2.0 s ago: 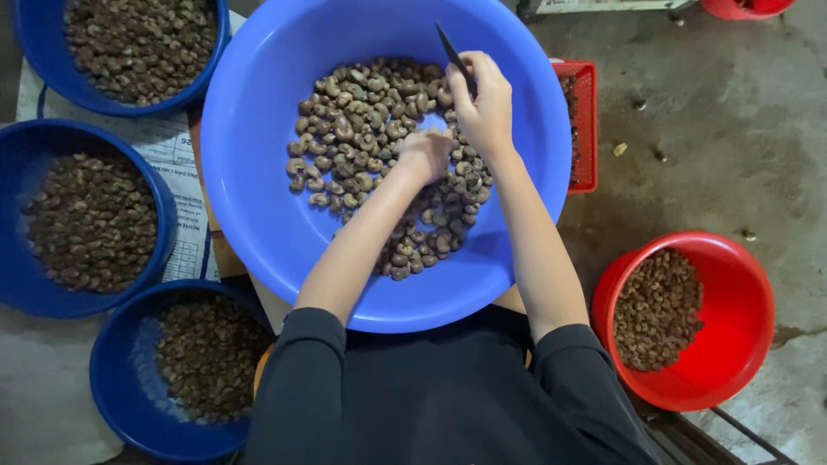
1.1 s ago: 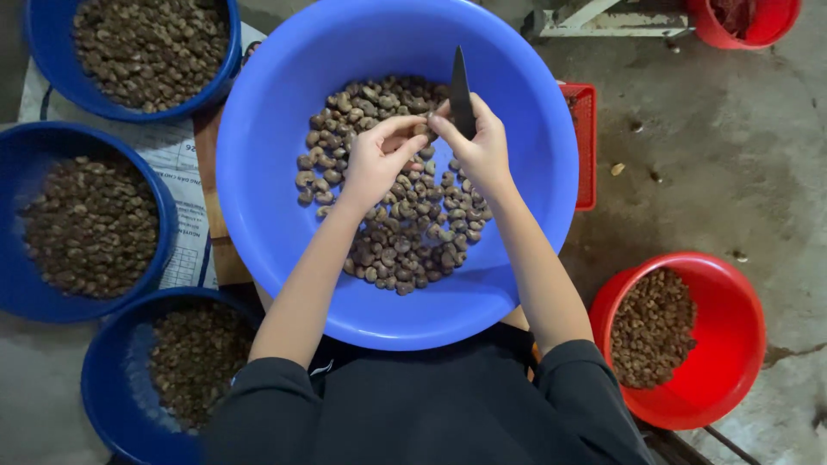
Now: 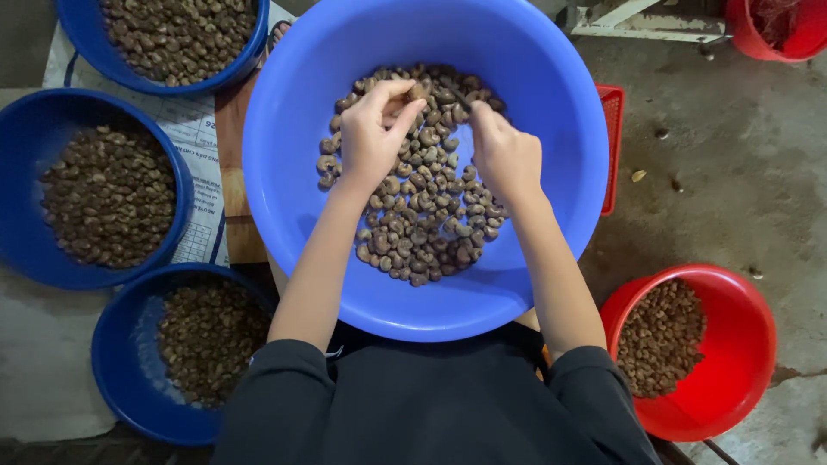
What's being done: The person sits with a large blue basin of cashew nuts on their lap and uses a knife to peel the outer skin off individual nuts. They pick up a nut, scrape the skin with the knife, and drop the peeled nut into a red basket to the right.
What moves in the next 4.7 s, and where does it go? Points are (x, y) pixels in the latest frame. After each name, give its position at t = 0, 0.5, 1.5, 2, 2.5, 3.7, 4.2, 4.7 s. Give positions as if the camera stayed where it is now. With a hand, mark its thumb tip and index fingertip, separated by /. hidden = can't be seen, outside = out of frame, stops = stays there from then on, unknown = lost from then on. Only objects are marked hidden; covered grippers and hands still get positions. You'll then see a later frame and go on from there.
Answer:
dark-bladed knife: (460, 98) (463, 94) (455, 105) (466, 98) (496, 92) (461, 110) (452, 109) (476, 113)
brown cashew nut: (415, 90) (438, 100) (433, 97) (447, 103) (460, 120) (434, 111) (435, 113) (447, 118)
left hand: (422, 106)/(415, 87) (435, 115)/(431, 99) (438, 109)/(439, 92) (445, 118)/(446, 102) (469, 138)/(467, 111) (442, 123)/(450, 125) (439, 123)/(430, 144) (445, 125)/(451, 155)
right hand: (474, 122)/(473, 114) (476, 119)/(475, 114) (470, 123)/(467, 117) (473, 123)/(473, 117) (474, 117)/(475, 115) (470, 125)/(461, 125) (464, 126)/(471, 135) (487, 123)/(490, 133)

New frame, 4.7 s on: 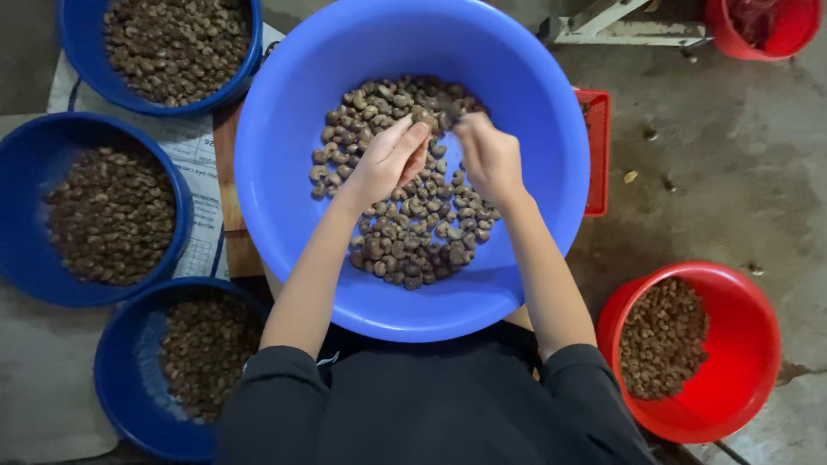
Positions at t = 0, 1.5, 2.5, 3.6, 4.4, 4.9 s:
dark-bladed knife: (452, 114) (665, 196) (506, 70) (434, 104) (463, 93) (432, 106)
brown cashew nut: hidden hidden hidden (405, 101) (443, 116) (409, 98)
left hand: (420, 125)/(428, 153) (460, 130)/(441, 91) (441, 168)/(440, 171) (400, 110)/(399, 108) (433, 133)/(430, 113) (413, 109)/(407, 93)
right hand: (464, 123)/(467, 133) (659, 200)/(655, 199) (505, 83)/(509, 84) (447, 127)/(448, 122) (450, 120)/(446, 117) (453, 122)/(449, 106)

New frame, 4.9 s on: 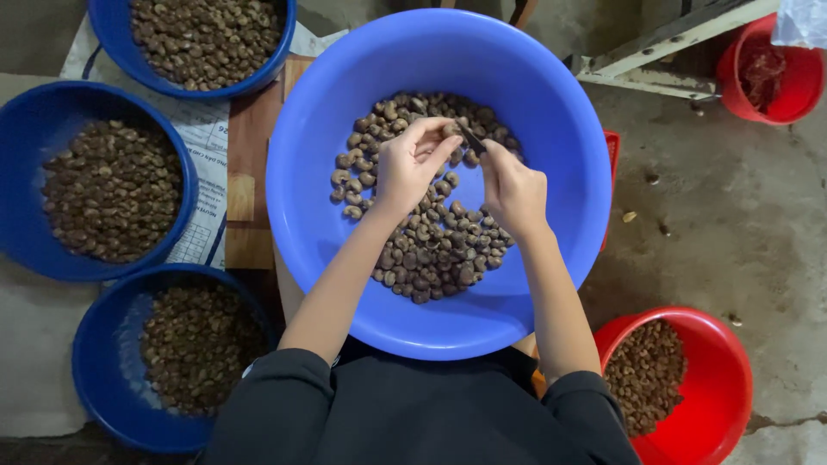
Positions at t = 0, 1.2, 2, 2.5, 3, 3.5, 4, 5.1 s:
dark-bladed knife: (472, 138) (501, 128) (494, 130) (659, 189) (679, 183) (551, 116) (561, 110) (471, 135)
brown cashew nut: (452, 128) (475, 137) (462, 136) hidden hidden hidden hidden hidden
left hand: (455, 139)/(450, 123) (472, 150)/(474, 135) (463, 152)/(468, 148) (461, 160)/(451, 157) (421, 155)/(391, 118) (481, 161)/(480, 149) (478, 187)/(479, 181) (441, 131)/(440, 116)
right hand: (490, 155)/(487, 140) (487, 146)/(494, 151) (502, 150)/(502, 141) (628, 177)/(636, 179) (658, 183)/(665, 183) (543, 121)/(555, 113) (550, 114)/(563, 108) (479, 156)/(476, 141)

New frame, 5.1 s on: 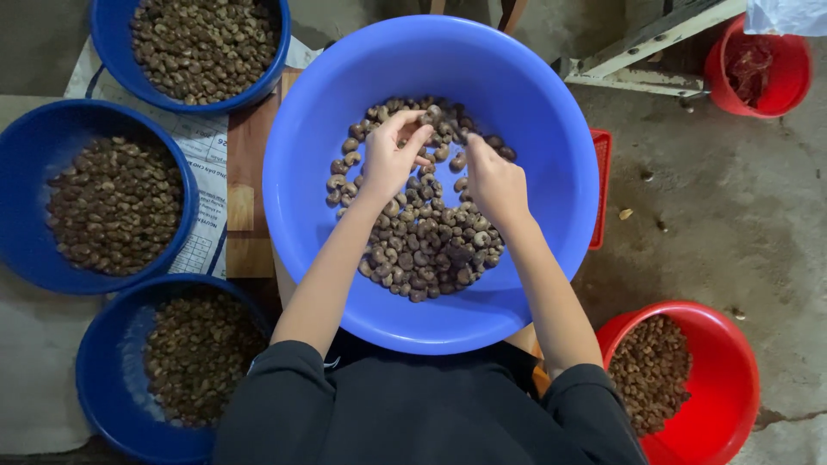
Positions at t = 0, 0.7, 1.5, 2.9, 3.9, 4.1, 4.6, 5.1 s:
dark-bladed knife: (461, 132) (477, 132) (473, 122) (496, 132) (463, 134) (494, 117) (689, 174) (509, 111)
brown cashew nut: (430, 116) (451, 136) (446, 123) (474, 150) (439, 128) (476, 145) hidden hidden
left hand: (432, 129)/(430, 114) (444, 140)/(447, 128) (451, 136)/(454, 137) (464, 156)/(467, 146) (444, 136)/(442, 119) (475, 155)/(473, 138) (464, 163)/(471, 158) (464, 168)/(462, 154)
right hand: (470, 152)/(467, 138) (477, 145)/(471, 134) (482, 145)/(481, 139) (463, 162)/(481, 130) (480, 151)/(478, 145) (493, 138)/(486, 139) (658, 165)/(673, 183) (501, 124)/(507, 126)

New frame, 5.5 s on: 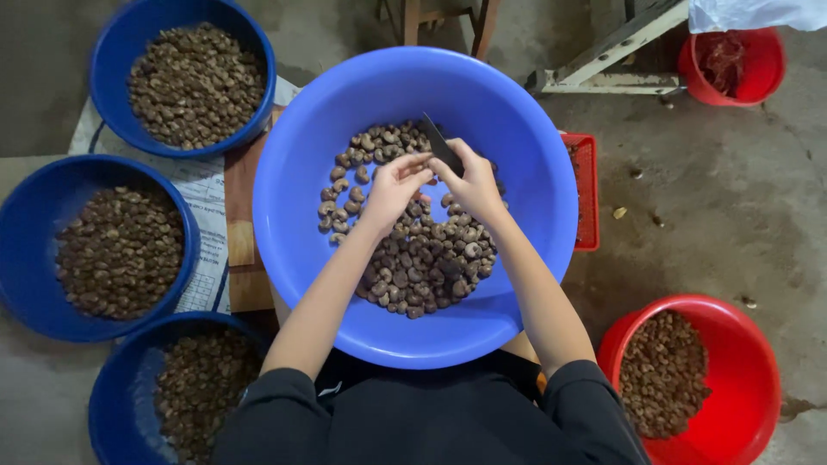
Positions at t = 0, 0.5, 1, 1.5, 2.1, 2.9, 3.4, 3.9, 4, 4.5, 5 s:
dark-bladed knife: (441, 146) (440, 150) (441, 155) (430, 159) (457, 147) (454, 152) (453, 145) (437, 159) (443, 156) (461, 149) (642, 196)
brown cashew nut: hidden (416, 149) (409, 144) (417, 153) (436, 158) (426, 166) (426, 153) (423, 166) (427, 165) hidden hidden
left hand: (433, 171)/(433, 156) (415, 158)/(412, 147) (403, 150)/(401, 141) (410, 160)/(407, 149) (427, 165)/(436, 156) (421, 165)/(419, 156) (426, 164)/(433, 159) (424, 173)/(422, 173) (425, 173)/(424, 172) (434, 191)/(431, 190) (412, 189)/(421, 203)
right hand: (427, 164)/(429, 152) (448, 158)/(441, 156) (449, 164)/(445, 155) (448, 168)/(445, 163) (439, 161)/(440, 164) (445, 162)/(443, 149) (439, 165)/(440, 160) (445, 172)/(446, 167) (450, 170)/(451, 166) (436, 172)/(446, 164) (626, 185)/(636, 194)

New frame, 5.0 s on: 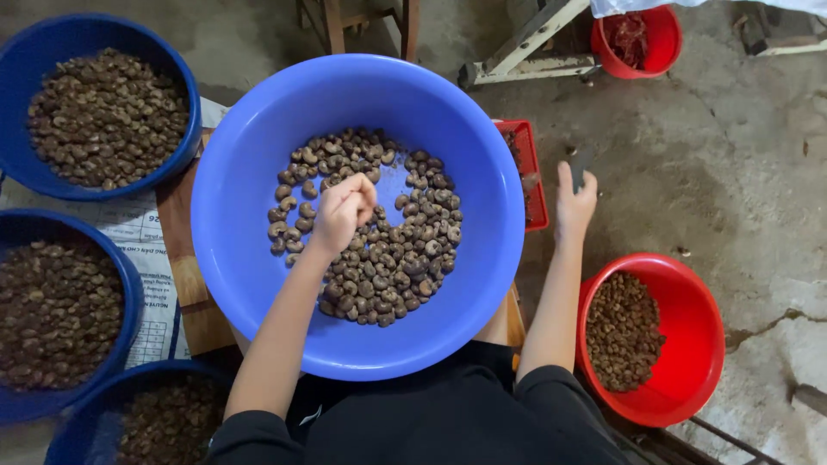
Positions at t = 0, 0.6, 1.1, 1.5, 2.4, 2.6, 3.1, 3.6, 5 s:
dark-bladed knife: (578, 173) (599, 196) (588, 202) (504, 149) (390, 159) (397, 155) (394, 161) (376, 160) (405, 147)
brown cashew nut: hidden hidden hidden hidden (377, 171) (382, 168) (374, 169) (357, 156) (386, 165)
left hand: (361, 198)/(373, 210) (430, 174)/(420, 173) (456, 279)/(454, 264) (417, 246)/(412, 249) (373, 173)/(371, 163) (375, 171)/(377, 160) (368, 168)/(373, 164) (356, 163)/(354, 152) (379, 175)/(384, 155)
right hand: (562, 165)/(572, 172) (587, 198)/(578, 205) (581, 198)/(573, 201) (488, 161)/(488, 163) (376, 180)/(378, 158) (378, 174)/(382, 158) (384, 169)/(381, 155) (392, 174)/(387, 162) (394, 168)/(391, 155)

